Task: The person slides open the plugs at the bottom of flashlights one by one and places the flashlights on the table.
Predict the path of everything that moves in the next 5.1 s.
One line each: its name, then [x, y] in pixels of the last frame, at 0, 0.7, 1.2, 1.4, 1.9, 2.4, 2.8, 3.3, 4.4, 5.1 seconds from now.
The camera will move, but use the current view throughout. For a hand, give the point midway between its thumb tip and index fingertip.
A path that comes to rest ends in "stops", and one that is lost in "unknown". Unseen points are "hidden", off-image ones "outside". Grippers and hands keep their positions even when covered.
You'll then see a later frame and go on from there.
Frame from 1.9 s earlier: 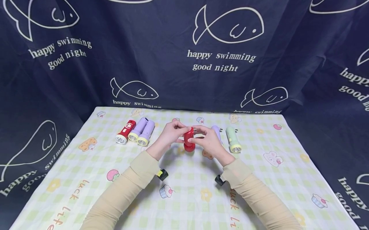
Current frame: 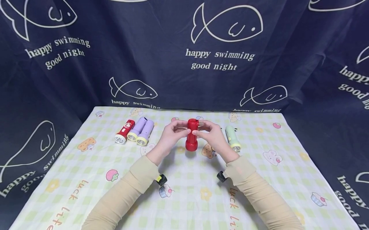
red flashlight: [192, 135] [193, 133] [193, 134] [193, 134] [194, 133] [194, 130] [194, 128] [194, 127] [198, 126] [199, 127]
left hand: [192, 127] [194, 132] [194, 132] [194, 132] [195, 131] [195, 128] [195, 126] [196, 125] [199, 129] [200, 130]
right hand: [197, 128] [199, 126] [199, 126] [199, 126] [200, 126] [201, 128] [201, 131] [201, 132] [205, 130] [206, 130]

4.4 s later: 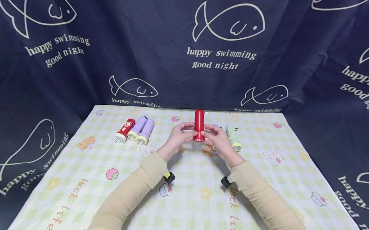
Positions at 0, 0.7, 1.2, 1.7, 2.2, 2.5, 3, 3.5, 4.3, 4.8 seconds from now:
red flashlight: [199, 126] [200, 126] [199, 129] [199, 131] [200, 132] [200, 133] stops
left hand: [199, 128] [201, 129] [201, 132] [201, 133] [201, 133] [202, 134] [202, 136] [203, 136] [198, 134] [186, 128]
right hand: [206, 129] [207, 130] [207, 131] [207, 133] [206, 134] [207, 135] [207, 137] [207, 138] [205, 134] [196, 129]

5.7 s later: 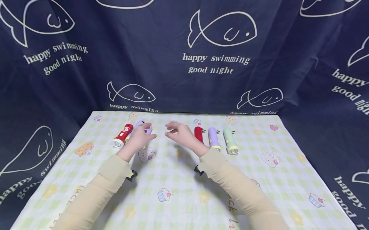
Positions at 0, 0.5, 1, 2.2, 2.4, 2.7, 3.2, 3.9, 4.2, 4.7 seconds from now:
purple flashlight with yellow rim: [146, 134] [145, 135] [145, 135] [148, 136] [148, 136] [149, 136] [151, 134] [155, 129] [156, 128] [160, 126]
left hand: [156, 129] [148, 130] [148, 130] [150, 131] [150, 131] [150, 131] [153, 130] [157, 124] [158, 122] [162, 122]
right hand: [168, 130] [161, 130] [157, 134] [152, 139] [153, 139] [153, 139] [156, 137] [161, 130] [164, 127] [168, 125]

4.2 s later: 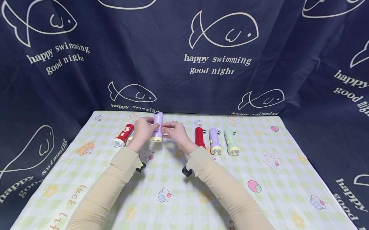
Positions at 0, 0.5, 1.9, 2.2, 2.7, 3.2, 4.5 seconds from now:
purple flashlight with yellow rim: [157, 128] [161, 127] [171, 132] [173, 132] [175, 130] [177, 131] [180, 134]
left hand: [159, 122] [162, 122] [173, 128] [174, 127] [178, 127] [180, 128] [182, 130]
right hand: [165, 127] [169, 125] [177, 124] [179, 123] [181, 123] [183, 124] [184, 126]

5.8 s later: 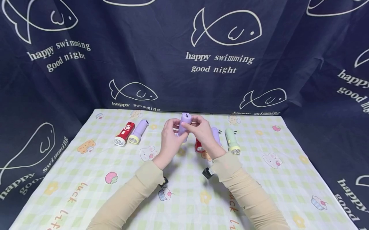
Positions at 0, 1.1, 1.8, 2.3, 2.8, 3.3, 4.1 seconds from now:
purple flashlight with yellow rim: [184, 127] [184, 129] [185, 132] [186, 131] [187, 131] [187, 132] [187, 135]

